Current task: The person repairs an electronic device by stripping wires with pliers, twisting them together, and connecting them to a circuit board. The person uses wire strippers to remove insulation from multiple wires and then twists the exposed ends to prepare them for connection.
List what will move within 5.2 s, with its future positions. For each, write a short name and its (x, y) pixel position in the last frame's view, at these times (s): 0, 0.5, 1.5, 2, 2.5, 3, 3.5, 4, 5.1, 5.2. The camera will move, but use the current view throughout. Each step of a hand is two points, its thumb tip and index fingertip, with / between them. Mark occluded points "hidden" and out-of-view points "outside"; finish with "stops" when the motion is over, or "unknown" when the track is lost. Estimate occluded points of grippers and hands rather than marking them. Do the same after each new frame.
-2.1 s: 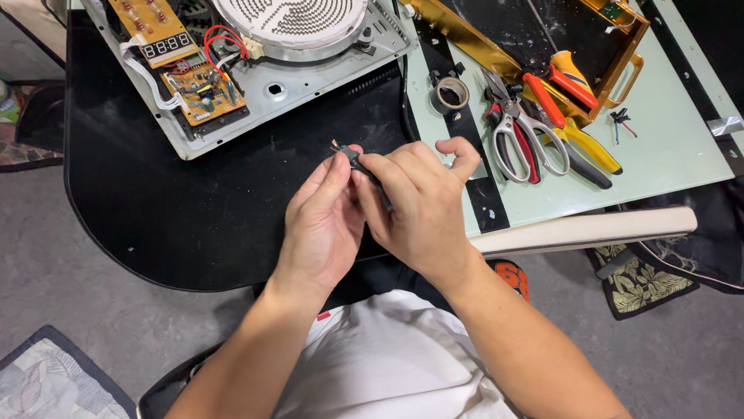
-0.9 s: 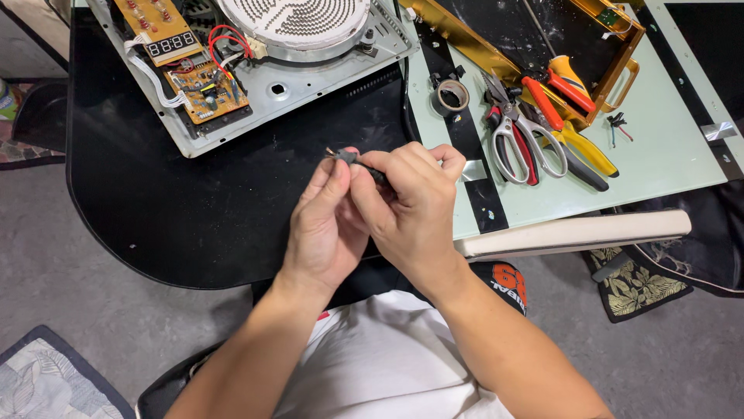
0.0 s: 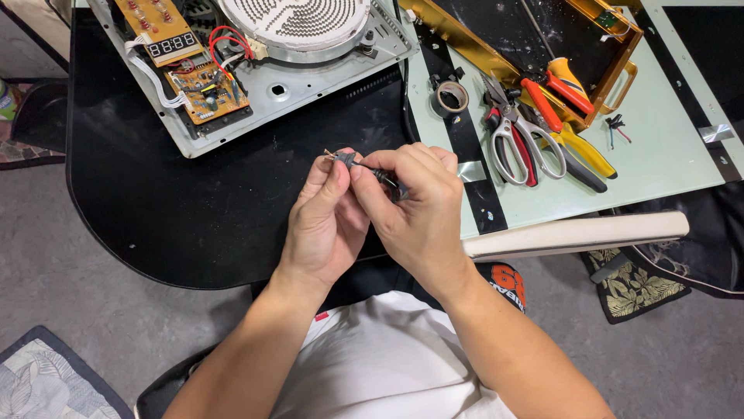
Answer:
short wire piece with grey strain relief: (346, 158) (343, 159) (350, 164) (354, 167) (346, 162) (354, 165) (340, 154) (350, 229) (402, 168) (405, 168)
left hand: (335, 167)/(341, 161) (332, 166)/(334, 160) (338, 175)/(352, 158) (349, 178)/(363, 159) (336, 167)/(347, 153) (343, 168)/(363, 159) (336, 154)/(348, 148) (365, 168)/(367, 156) (405, 152)/(407, 151) (407, 148)/(410, 148)
right hand: (352, 171)/(365, 171) (351, 190)/(361, 163) (355, 185)/(351, 172) (375, 166)/(359, 192) (356, 181)/(363, 174) (364, 186)/(353, 190) (379, 149)/(373, 139) (374, 154)/(370, 145) (428, 152)/(419, 142) (432, 152)/(423, 146)

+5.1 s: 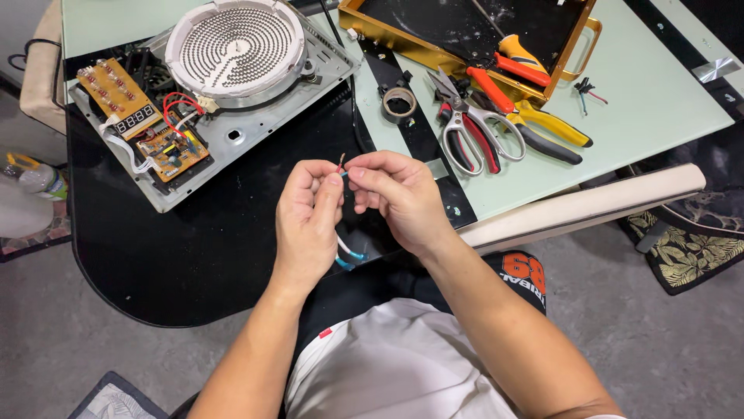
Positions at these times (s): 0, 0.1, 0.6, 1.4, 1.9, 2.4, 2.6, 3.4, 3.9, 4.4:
short wire piece with grey strain relief: (343, 192) (345, 191) (330, 198) (286, 116) (262, 135) (280, 192) (291, 178) stops
opened cooktop with circuit boards: (212, 95) (212, 95) (212, 95) (212, 95) (212, 95) (212, 95) (200, 97) (202, 68) (186, 25) (182, 27)
black power cord: (355, 116) (355, 116) (355, 116) (355, 116) (355, 116) (357, 124) (354, 125) (344, 103) (249, 108) (245, 97)
left hand: (337, 177)/(339, 176) (336, 174)/(341, 173) (347, 139)/(349, 146) (348, 151)/(348, 145) (332, 157)/(331, 157) (309, 188)/(312, 169) (256, 170)/(248, 146) (216, 128)/(210, 127) (165, 70)/(158, 63) (165, 60)/(160, 41)
right hand: (361, 172)/(352, 164) (363, 171)/(355, 168) (385, 165)/(391, 138) (361, 140)/(360, 113) (375, 116)/(373, 84) (394, 163)/(362, 150) (378, 163)/(361, 155) (353, 156)/(336, 151) (264, 105)/(260, 92) (255, 100)/(268, 100)

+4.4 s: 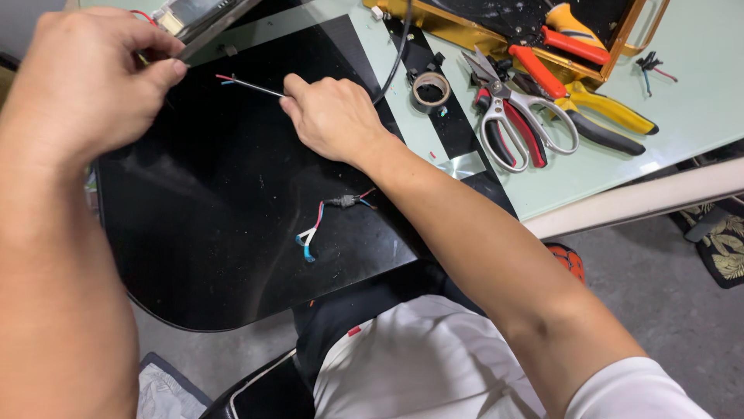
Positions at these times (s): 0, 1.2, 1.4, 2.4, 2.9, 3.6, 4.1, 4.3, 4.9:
opened cooktop with circuit boards: (198, 21) (199, 30) (201, 24) (198, 20) (198, 21) (209, 16) (220, 47) (225, 72) (231, 120)
black power cord: (270, 92) (346, 97) (344, 107) (342, 107) (339, 106) (350, 105) (368, 100) (396, 69) (398, 72)
left hand: (180, 66)/(173, 45) (172, 87)/(172, 64) (168, 77)/(165, 38) (171, 64)/(164, 11) (172, 62)/(162, 19) (173, 74)/(156, 13) (219, 119)/(183, 83) (243, 149)/(214, 121) (277, 193)/(255, 184)
right hand: (281, 99)/(294, 97) (222, 98)/(222, 75) (210, 93)/(217, 73) (203, 68)/(226, 71) (197, 62)/(223, 80) (199, 70)/(199, 59) (239, 108)/(237, 69) (285, 130)/(296, 108) (335, 147)/(339, 133)

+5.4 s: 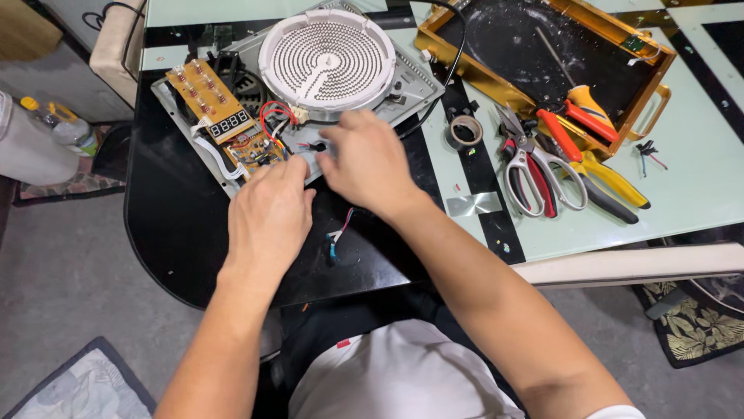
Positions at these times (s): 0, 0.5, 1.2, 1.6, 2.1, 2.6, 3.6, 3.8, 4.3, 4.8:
black power cord: (430, 111) (428, 105) (301, 133) (292, 154) (333, 162) (332, 164) (363, 192) (376, 185) (404, 148) (414, 128)
left hand: (311, 194)/(299, 181) (296, 191)/(300, 187) (309, 197)/(292, 195) (302, 159)/(298, 144) (342, 176)/(338, 176) (350, 181)/(346, 184) (357, 198)/(357, 190) (366, 197)/(368, 186) (402, 164)/(397, 166) (415, 147)/(401, 149)
right hand: (321, 157)/(326, 139) (303, 156)/(308, 149) (299, 142)/(299, 134) (304, 151)/(299, 142) (345, 178)/(346, 168) (360, 171)/(354, 171) (389, 201)/(385, 180) (383, 199)/(395, 175) (419, 147)/(452, 111) (421, 127)/(446, 99)

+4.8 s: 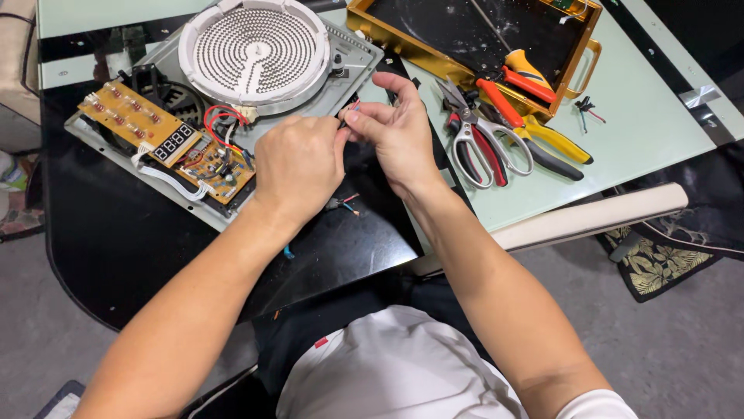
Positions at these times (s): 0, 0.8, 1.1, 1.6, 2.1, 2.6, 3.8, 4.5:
black power cord: (344, 114) (336, 125) (334, 118) (332, 136) (330, 149) (319, 148) (328, 152) (329, 152)
orange-handled wire strippers: (508, 94) (508, 94) (508, 94) (508, 94) (490, 79) (481, 62) (383, 187) (378, 186)
left hand: (348, 134)/(334, 138) (333, 132)/(333, 132) (330, 123)/(330, 123) (347, 132)/(347, 135) (355, 146)/(353, 145) (342, 146)/(344, 147) (345, 150)/(332, 137) (347, 152)/(331, 133)
right hand: (351, 111)/(374, 78) (362, 138)/(374, 110) (347, 117)/(365, 91) (392, 145)/(399, 126) (484, 102)/(508, 90) (468, 81)/(489, 56) (407, 238)/(384, 206) (388, 232)/(373, 204)

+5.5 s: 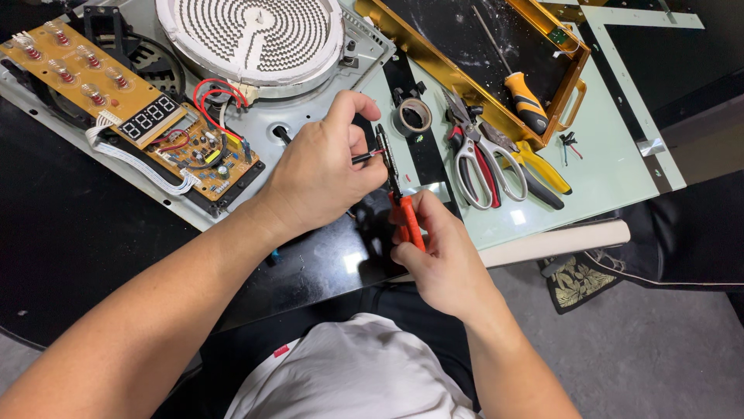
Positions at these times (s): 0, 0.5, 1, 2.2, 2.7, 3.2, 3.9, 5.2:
orange-handled wire strippers: (402, 204) (402, 203) (406, 199) (406, 200) (407, 201) (406, 201) (409, 193) (415, 179)
left hand: (380, 157)/(369, 115) (377, 161)/(369, 113) (377, 159)/(372, 110) (379, 158)/(372, 112) (379, 161)/(375, 114) (379, 158)/(374, 113) (378, 152)/(371, 105) (369, 152)/(378, 144)
right hand: (397, 252)/(399, 222) (405, 248)/(414, 221) (414, 242)/(422, 216) (415, 242)/(422, 218) (415, 243)/(423, 217) (417, 245)/(423, 217) (405, 236)/(417, 203) (433, 237)/(401, 181)

